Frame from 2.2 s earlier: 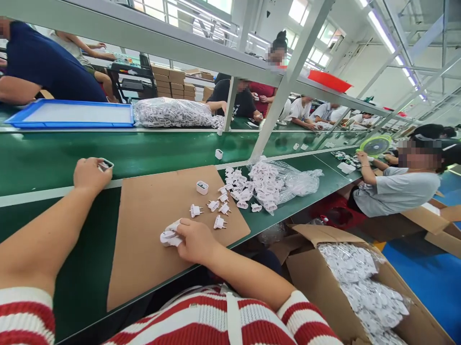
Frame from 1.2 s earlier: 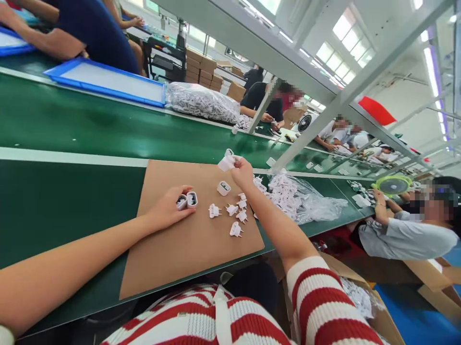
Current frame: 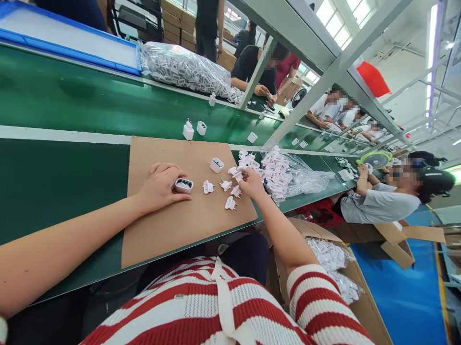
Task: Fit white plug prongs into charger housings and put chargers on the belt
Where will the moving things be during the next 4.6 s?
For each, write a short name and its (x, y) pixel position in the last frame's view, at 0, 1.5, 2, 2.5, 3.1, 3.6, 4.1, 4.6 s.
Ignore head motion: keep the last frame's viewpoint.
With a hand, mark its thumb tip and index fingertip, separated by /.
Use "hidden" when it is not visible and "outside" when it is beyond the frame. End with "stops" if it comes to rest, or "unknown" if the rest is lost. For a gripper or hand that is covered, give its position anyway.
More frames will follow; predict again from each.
white charger housing: (202, 127) (202, 127) (196, 140) (190, 157) (207, 206) (203, 206) (200, 207) (197, 208)
white plug prong piece: (236, 173) (199, 182) (223, 188) (237, 195) (228, 200) (210, 196) (198, 204) (194, 204)
left hand: (191, 194)/(185, 180) (171, 172)/(170, 160) (177, 126)/(159, 116) (194, 164)/(191, 143) (209, 213)/(210, 204) (208, 213)/(207, 205) (206, 211)/(206, 210) (205, 211)/(206, 212)
right hand: (239, 179)/(236, 172) (207, 184)/(207, 175) (223, 199)/(223, 192) (235, 201)/(238, 188) (228, 204)/(227, 198) (216, 203)/(212, 194) (216, 207)/(210, 212) (214, 206)/(211, 213)

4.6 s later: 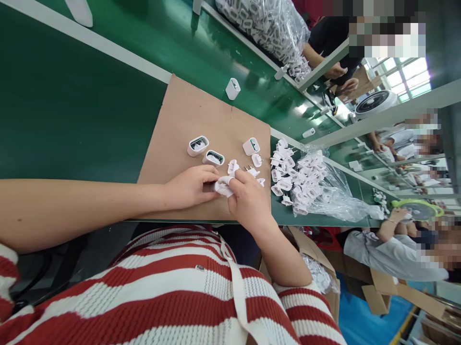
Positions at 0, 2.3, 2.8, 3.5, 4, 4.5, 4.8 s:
white charger housing: hidden (226, 139) (231, 190) (213, 186) (208, 184) (215, 186) (232, 197)
white plug prong piece: (224, 185) outside stops
white plug prong piece: hidden (310, 199) (267, 200) (223, 185) (213, 182) (220, 184) (239, 196)
left hand: (224, 192)/(223, 192) (190, 152)/(204, 137) (221, 193)/(225, 176) (218, 192)/(219, 185) (219, 190)/(215, 191) (219, 190)/(215, 189) (218, 195)/(218, 187)
right hand: (234, 189)/(228, 195) (256, 181)/(265, 172) (240, 188)/(245, 176) (228, 190)/(228, 178) (228, 188)/(220, 193) (226, 190)/(224, 193) (233, 174)/(234, 164)

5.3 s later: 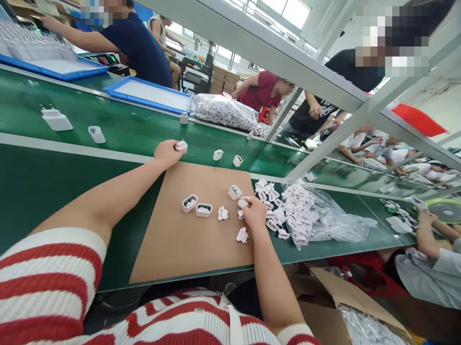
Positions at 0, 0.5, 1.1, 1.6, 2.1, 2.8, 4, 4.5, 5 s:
white charger housing: (181, 147) (161, 143) stops
white charger housing: (97, 134) (97, 134) (145, 171) (191, 206) (207, 232) (204, 233) (199, 231) (168, 174) (166, 147)
white charger housing: (237, 161) (237, 161) (237, 161) (237, 161) (237, 161) (237, 161) (237, 161) (237, 161) (217, 161)
white plug prong piece: (181, 143) (161, 138) stops
white plug prong piece: (243, 203) (250, 197) (245, 198) (239, 208) (219, 227) (215, 228) (205, 229) (171, 165) (168, 144)
left hand: (184, 152)/(180, 151) (207, 150)/(201, 132) unknown
right hand: (243, 203)/(242, 202) (251, 199)/(249, 193) (245, 200)/(244, 195) (240, 207)/(239, 205) (223, 229)/(218, 224) (221, 230)/(219, 222) (217, 236)/(212, 241) (241, 216)/(245, 209) (241, 212)/(242, 204)

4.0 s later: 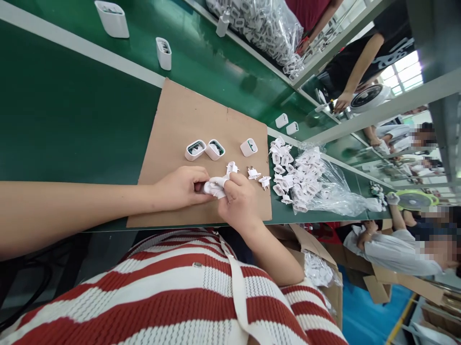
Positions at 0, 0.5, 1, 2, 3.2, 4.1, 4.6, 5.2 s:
white charger housing: (207, 188) (175, 76) (156, 31) hidden hidden hidden hidden hidden
white charger housing: (112, 19) (112, 19) (112, 19) (149, 83) (209, 190) (208, 188) (207, 187) (197, 185)
white charger housing: (164, 54) (164, 54) (160, 57) (152, 63) (224, 186) (221, 188) (224, 187) (168, 29)
white plug prong piece: (214, 186) (167, 77) (156, 37) outside stops
white plug prong piece: (254, 173) (249, 173) (250, 171) (271, 169) (242, 189) (225, 185) (227, 183) (164, 10)
left hand: (216, 195)/(200, 193) (182, 113)/(171, 99) (160, 42)/(124, 10) (164, 105)/(155, 51) (223, 191)/(220, 183) (220, 191)/(218, 187) (223, 192)/(220, 184) (178, 46)/(161, 32)
right hand: (222, 192)/(217, 197) (247, 175)/(252, 168) (249, 170)/(250, 162) (268, 167)/(268, 159) (237, 191)/(238, 182) (231, 187)/(225, 193) (228, 188)/(222, 184) (261, 184)/(258, 181)

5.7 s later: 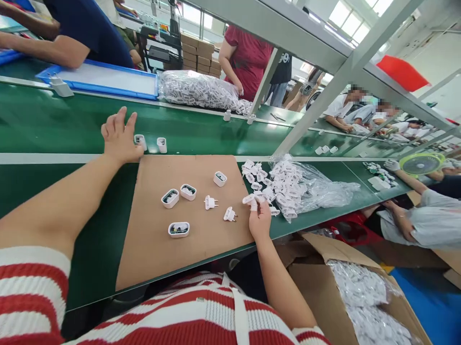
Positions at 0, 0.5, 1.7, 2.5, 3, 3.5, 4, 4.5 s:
white charger housing: (140, 143) (168, 147) (204, 227) (210, 228) (166, 136) (125, 131) stops
white charger housing: (220, 178) (220, 178) (220, 178) (220, 178) (220, 178) (220, 178) (218, 177) (219, 229)
white plug prong piece: (251, 201) (253, 210) (204, 225) (210, 225) (166, 130) (124, 124) stops
white plug prong piece: hidden hidden hidden hidden (249, 188) (243, 183) (244, 195) (237, 218)
left hand: (152, 142)/(139, 126) (183, 171)/(172, 157) (211, 230)/(203, 233) (211, 227)/(203, 227) (173, 144)/(160, 146) unknown
right hand: (253, 202)/(250, 198) (251, 208)/(249, 199) (221, 224)/(215, 228) (217, 220)/(217, 214) (253, 192)/(252, 187) (240, 183)/(245, 185) (242, 197)/(243, 189) (237, 221)/(232, 212)

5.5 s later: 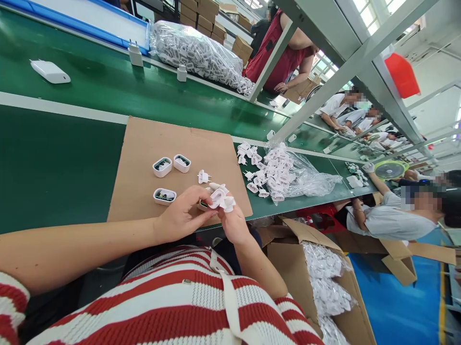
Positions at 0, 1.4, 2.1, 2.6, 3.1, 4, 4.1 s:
white charger housing: (205, 204) (208, 201) (207, 201) (208, 200) (208, 199) (211, 169) (202, 138)
white plug prong piece: (220, 199) (216, 199) (212, 198) (213, 198) (212, 197) (206, 162) (198, 131)
left hand: (213, 209)/(212, 206) (212, 207)/(211, 202) (213, 205)/(210, 202) (213, 204)/(209, 203) (212, 203)/(209, 202) (216, 178)/(209, 166) (208, 149)/(199, 139)
right hand: (222, 200)/(209, 187) (224, 202)/(215, 197) (221, 200)/(209, 200) (219, 199)/(211, 203) (220, 199)/(211, 204) (243, 176)/(245, 175) (243, 176)/(243, 174)

